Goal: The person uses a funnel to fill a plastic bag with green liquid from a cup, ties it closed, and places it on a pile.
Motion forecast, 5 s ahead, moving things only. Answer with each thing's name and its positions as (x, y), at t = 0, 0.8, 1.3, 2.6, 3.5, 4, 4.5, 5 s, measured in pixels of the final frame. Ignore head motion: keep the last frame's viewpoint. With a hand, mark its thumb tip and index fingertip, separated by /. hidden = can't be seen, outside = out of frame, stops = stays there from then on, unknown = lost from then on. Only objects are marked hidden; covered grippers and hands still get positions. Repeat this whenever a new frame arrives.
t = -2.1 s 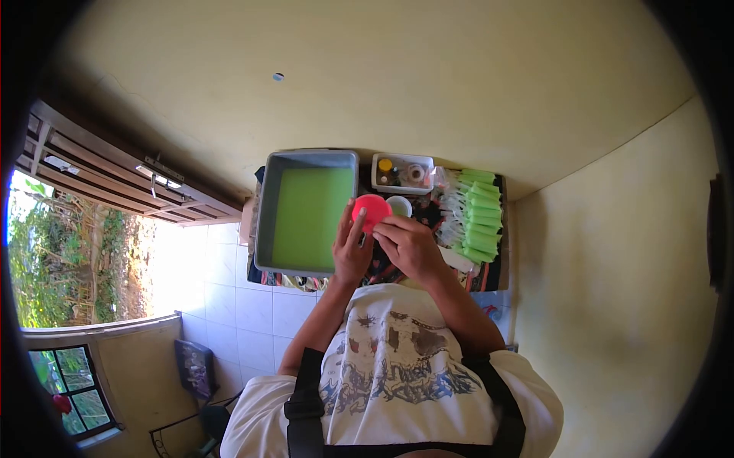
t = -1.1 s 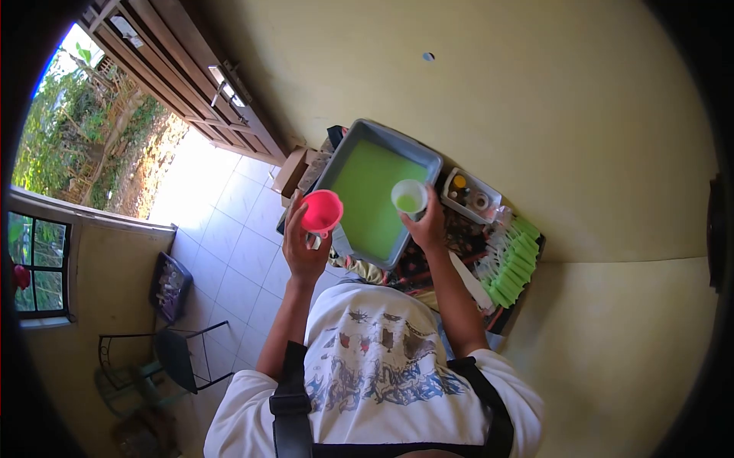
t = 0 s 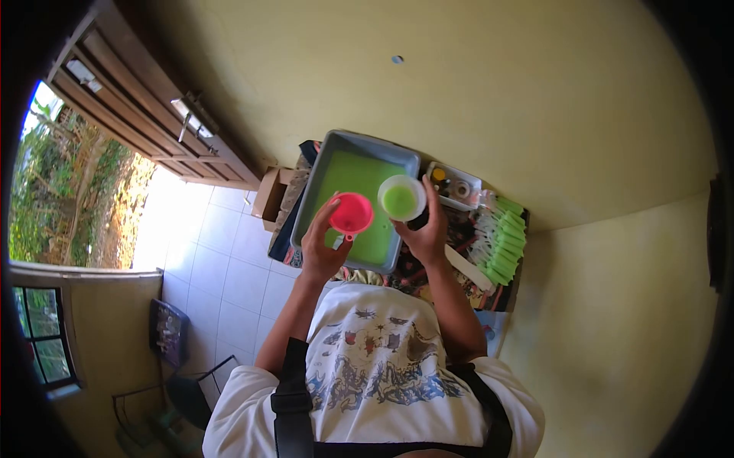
pink plastic funnel: (351, 214) (441, 204) (445, 207) (422, 201) (470, 215) (443, 224) stops
white plastic cup: (401, 198) (496, 203) (501, 206) (445, 221) (439, 226) stops
narrow clear plastic bag: (338, 242) (414, 243) (459, 243) (437, 232) (450, 249) (448, 246) (464, 246) (487, 258)
left hand: (349, 234)/(337, 201) (450, 229)/(456, 191) (458, 231)/(461, 194) (437, 224)/(428, 182) (445, 240)/(439, 206) (450, 238)/(447, 208) (457, 252)/(462, 228) (477, 260)/(482, 254)
right hand: (394, 218)/(424, 177) (495, 219)/(512, 186) (506, 222)/(517, 192) (437, 230)/(461, 209) (468, 228)/(496, 203) (450, 244)/(460, 223) (463, 247)/(461, 239) (489, 257)/(487, 254)

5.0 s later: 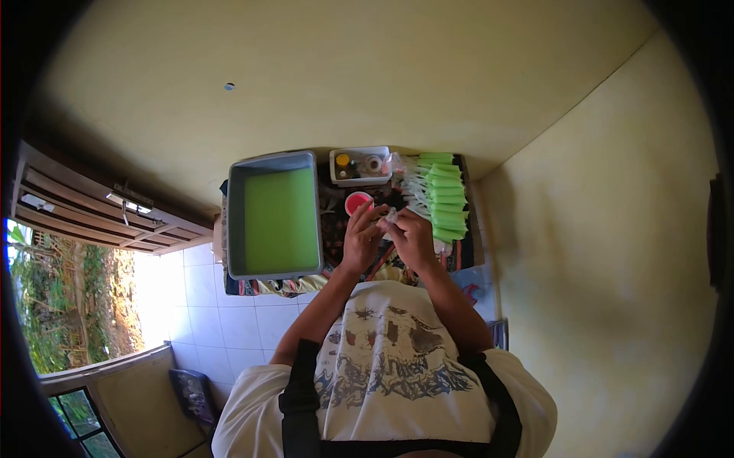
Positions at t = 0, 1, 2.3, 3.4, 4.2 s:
narrow clear plastic bag: (389, 223) (429, 241) (422, 242) (399, 236) (356, 238)
left hand: (384, 229)/(386, 220) (420, 232)/(426, 234) (411, 232)/(403, 229) (382, 224)/(379, 222) (355, 243)/(355, 246)
right hand: (383, 221)/(382, 219) (433, 251)/(432, 249) (415, 233)/(410, 227) (391, 226)/(391, 221) (365, 242)/(367, 244)

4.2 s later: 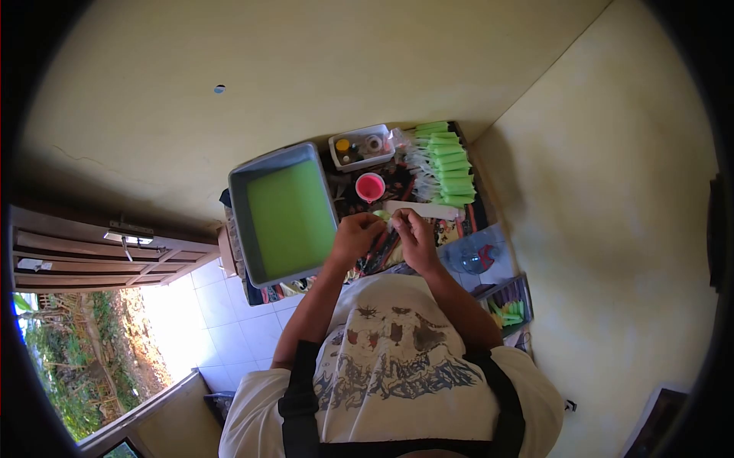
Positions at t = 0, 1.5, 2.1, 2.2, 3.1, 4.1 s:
narrow clear plastic bag: (383, 218) (454, 200) (453, 171) (448, 173) hidden hidden
left hand: (382, 223)/(381, 226) (440, 196)/(443, 191) (439, 169)/(440, 170) (431, 178)/(428, 176) (377, 224)/(378, 217) (379, 212)/(377, 198)
right hand: (394, 219)/(395, 221) (453, 180)/(449, 179) (460, 179)/(458, 166) (457, 180)/(452, 166) (394, 216)/(395, 213) (394, 209)/(393, 205)

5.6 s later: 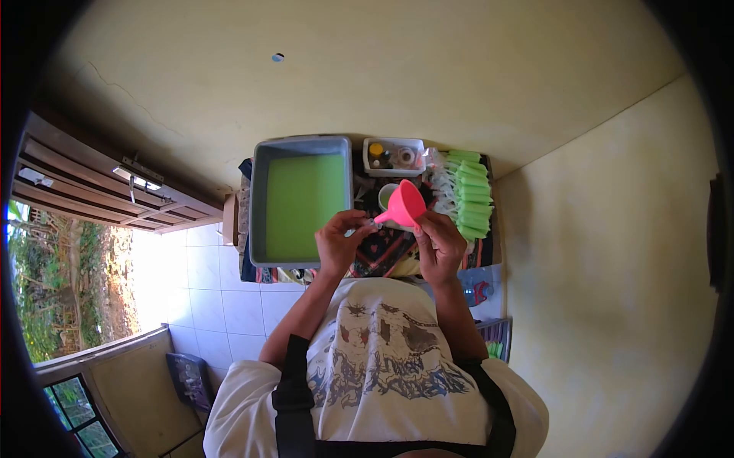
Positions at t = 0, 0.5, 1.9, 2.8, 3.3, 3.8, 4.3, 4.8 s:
pink plastic funnel: (404, 204) (388, 216) (295, 243) (239, 257) (282, 232) (380, 195) (401, 194) (397, 191)
white plastic cup: (389, 196) (389, 196) (386, 194) (313, 218) (323, 194) (414, 178) (431, 177) (429, 174)
narrow clear plastic bag: (369, 226) (354, 238) (322, 256) (256, 272) (282, 261) (366, 225) (389, 222) (395, 220)
left hand: (370, 227)/(362, 214) (355, 238)/(347, 225) (312, 256)/(281, 242) (254, 268)/(218, 257) (290, 249)/(263, 227) (380, 217)/(376, 184) (400, 214)/(399, 181) (398, 211)/(394, 175)
right hand: (415, 226)/(415, 216) (395, 240)/(395, 230) (379, 207)/(398, 180) (305, 227)/(290, 212) (323, 214)/(336, 168) (426, 198)/(428, 158) (445, 195)/(444, 159) (444, 189)/(443, 156)

